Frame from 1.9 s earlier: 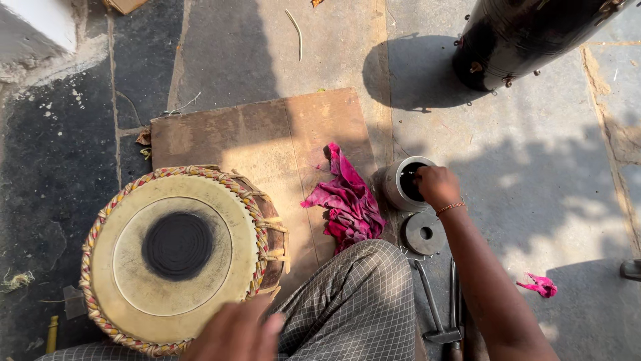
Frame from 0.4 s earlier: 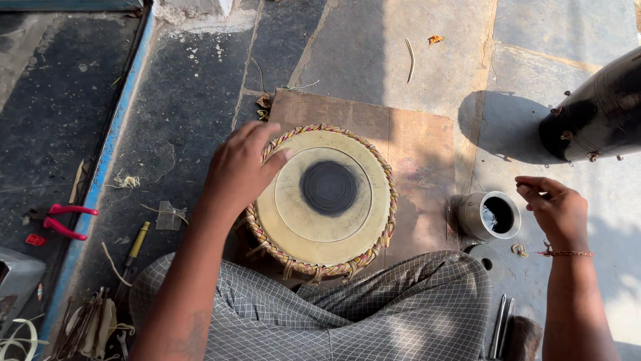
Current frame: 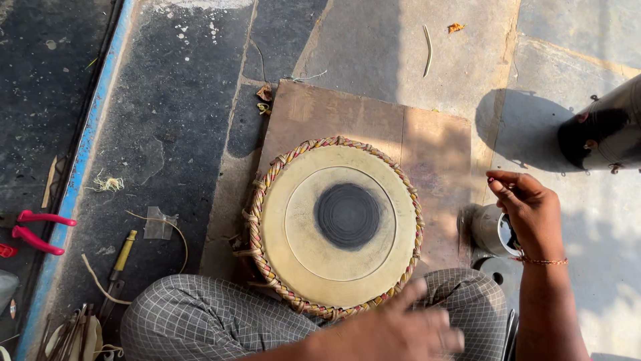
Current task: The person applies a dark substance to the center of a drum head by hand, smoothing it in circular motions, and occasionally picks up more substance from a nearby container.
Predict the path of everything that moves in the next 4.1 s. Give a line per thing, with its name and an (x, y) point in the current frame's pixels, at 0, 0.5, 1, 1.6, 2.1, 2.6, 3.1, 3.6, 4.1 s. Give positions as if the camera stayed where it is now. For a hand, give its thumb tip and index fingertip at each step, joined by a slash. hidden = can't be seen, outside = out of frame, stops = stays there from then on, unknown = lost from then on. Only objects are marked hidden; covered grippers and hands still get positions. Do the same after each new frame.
drum with multicolored braided rim: (335, 227) (345, 240) (344, 241) (343, 239) (335, 214) (352, 208) (345, 245) (341, 248) (341, 249)
small dark wad: (491, 179) (440, 160) (349, 186) (359, 193) (363, 193) (367, 194) (371, 194) (375, 216) (379, 238)
left hand: (417, 333)/(430, 302) (306, 166)/(294, 142) (329, 165)/(330, 147) (329, 163)/(332, 147) (326, 154)/(321, 144) (331, 162)/(325, 136) (339, 160)/(338, 160) (335, 164)/(334, 163) (338, 168)/(330, 146)
right hand: (493, 184)/(491, 176) (447, 169)/(444, 157) (357, 191)/(350, 182) (367, 198)/(360, 189) (387, 275)/(386, 269) (426, 208)/(427, 200) (377, 200)/(375, 190) (357, 213)/(350, 203) (382, 248)/(384, 233)

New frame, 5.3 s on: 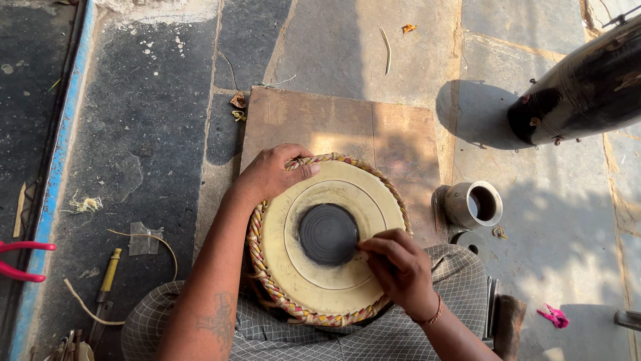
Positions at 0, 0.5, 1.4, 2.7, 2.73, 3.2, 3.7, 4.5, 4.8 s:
drum with multicolored braided rim: (330, 241) (328, 243) (333, 249) (340, 219) (340, 219) (333, 231) (330, 241) (329, 235) (325, 240)
small dark wad: (359, 247) (324, 206) (361, 216) hidden hidden (371, 231) (342, 209) (373, 235) (351, 202)
left hand: (318, 170)/(307, 161) (319, 176)/(321, 152) (318, 176)/(313, 149) unknown
right hand: (366, 253)/(364, 241) (334, 210)/(328, 202) (367, 219)/(365, 210) (371, 224)/(369, 215) (373, 223)/(370, 214) (379, 235)/(379, 227) (350, 212)/(345, 204) (378, 239)/(379, 231) (359, 208)/(356, 199)

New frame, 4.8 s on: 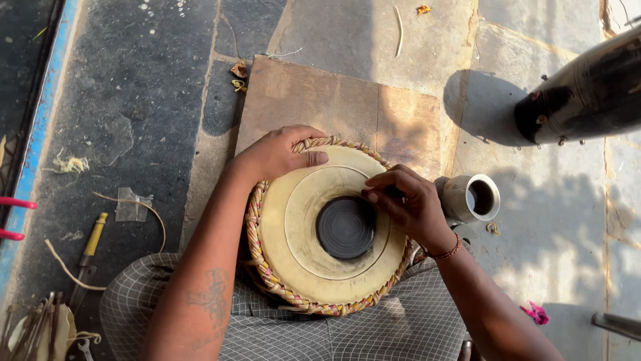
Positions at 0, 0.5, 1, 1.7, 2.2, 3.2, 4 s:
small dark wad: (365, 191) (357, 195) (382, 215) (378, 205) (386, 218) (380, 183) (385, 219)
left hand: (325, 150)/(319, 128) (324, 158)/(321, 136) (325, 148)/(309, 135) (329, 160)/(322, 139) (321, 150)/(302, 141) (330, 149)/(328, 131) (331, 150)/(328, 128)
right hand: (372, 197)/(371, 188) (364, 201)/(359, 191) (384, 223)/(386, 215) (381, 213)/(380, 204) (391, 223)/(394, 215) (384, 187)/(385, 179) (386, 226)/(387, 218)

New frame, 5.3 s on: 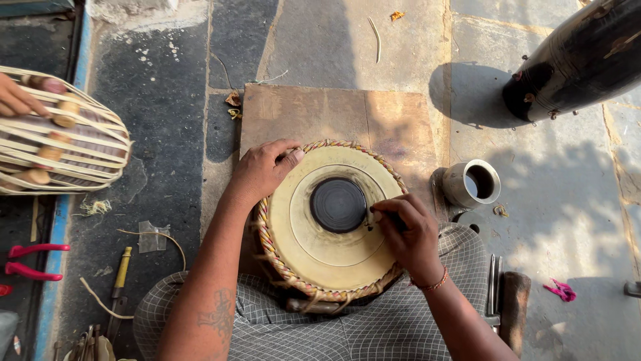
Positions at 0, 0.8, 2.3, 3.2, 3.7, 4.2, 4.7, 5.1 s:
tabla with white straps and wooden pegs: (55, 135) (79, 119) (98, 187) stops
small dark wad: (372, 211) (378, 203) (345, 175) (351, 193) (367, 200) (347, 186) (367, 220) (341, 190)
left hand: (300, 151)/(295, 143) (120, 152)/(75, 157) (315, 155)/(318, 139) (314, 159)/(316, 142) (307, 159)/(292, 151) (319, 163)/(317, 140) (314, 158)/(306, 143) (315, 160)/(315, 145)
right hand: (378, 216)/(377, 207) (384, 207)/(384, 198) (351, 179)/(349, 172) (357, 201)/(355, 192) (371, 208)/(371, 198) (352, 192)/(349, 183) (376, 223)/(374, 214) (347, 195)/(344, 187)

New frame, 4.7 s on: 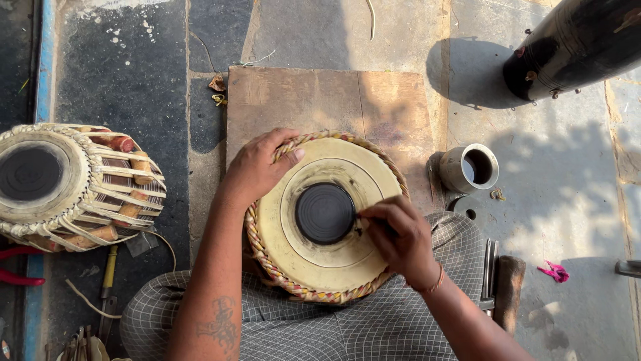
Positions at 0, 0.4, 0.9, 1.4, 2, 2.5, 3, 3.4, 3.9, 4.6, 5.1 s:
small dark wad: (359, 217) (330, 186) (332, 192) (366, 217) (320, 187) (349, 198) (373, 193) (355, 183) (349, 187) (376, 225) (338, 186)
left hand: (300, 152)/(292, 135) (301, 154)/(301, 137) (300, 154)/(301, 137) (305, 153)/(294, 140) (304, 154)/(304, 133) (305, 156)/(304, 134) (287, 147)/(262, 154) (306, 162)/(301, 137) (306, 158)/(294, 143) stops
right hand: (368, 220)/(365, 211) (336, 192)/(333, 183) (340, 202)/(333, 190) (370, 221)/(371, 213) (330, 192)/(324, 184) (355, 206)/(350, 196) (376, 200)/(377, 193) (361, 186)/(358, 180) (356, 193)/(350, 185) (381, 229)/(379, 220) (345, 190)/(342, 182)

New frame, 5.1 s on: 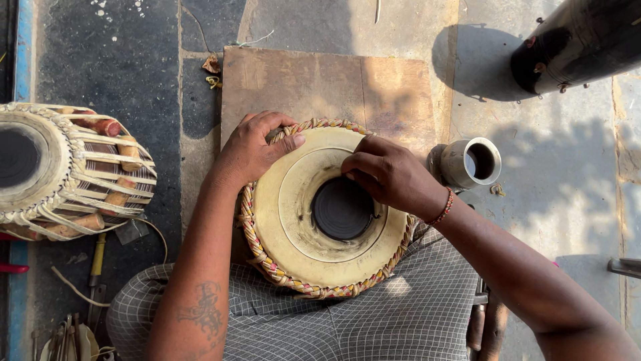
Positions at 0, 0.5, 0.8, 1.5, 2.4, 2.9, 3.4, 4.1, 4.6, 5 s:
drum with multicolored braided rim: (327, 208) (329, 206) (326, 207) (330, 213) (329, 213) (332, 214) (336, 216) stops
small dark wad: (344, 173) (365, 183) (375, 199) (366, 172) (368, 184) (391, 185) (338, 164) (370, 181) (380, 194) (349, 168)
left hand: (305, 141)/(292, 126) (307, 141)/(296, 124) (306, 141)/(294, 124) (315, 151)/(309, 121) (312, 156)/(308, 123) (307, 159)/(282, 121) (323, 155)/(321, 119) (320, 156)/(322, 120) (306, 148)/(284, 138) (320, 153)/(315, 127)
right hand: (351, 178)/(348, 170) (370, 192)/(367, 180) (378, 207)/(377, 196) (370, 175)/(368, 168) (373, 193)/(370, 183) (393, 191)/(395, 183) (347, 169)/(341, 161) (375, 188)/(371, 179) (386, 199)/(387, 191) (355, 173)/(353, 164)

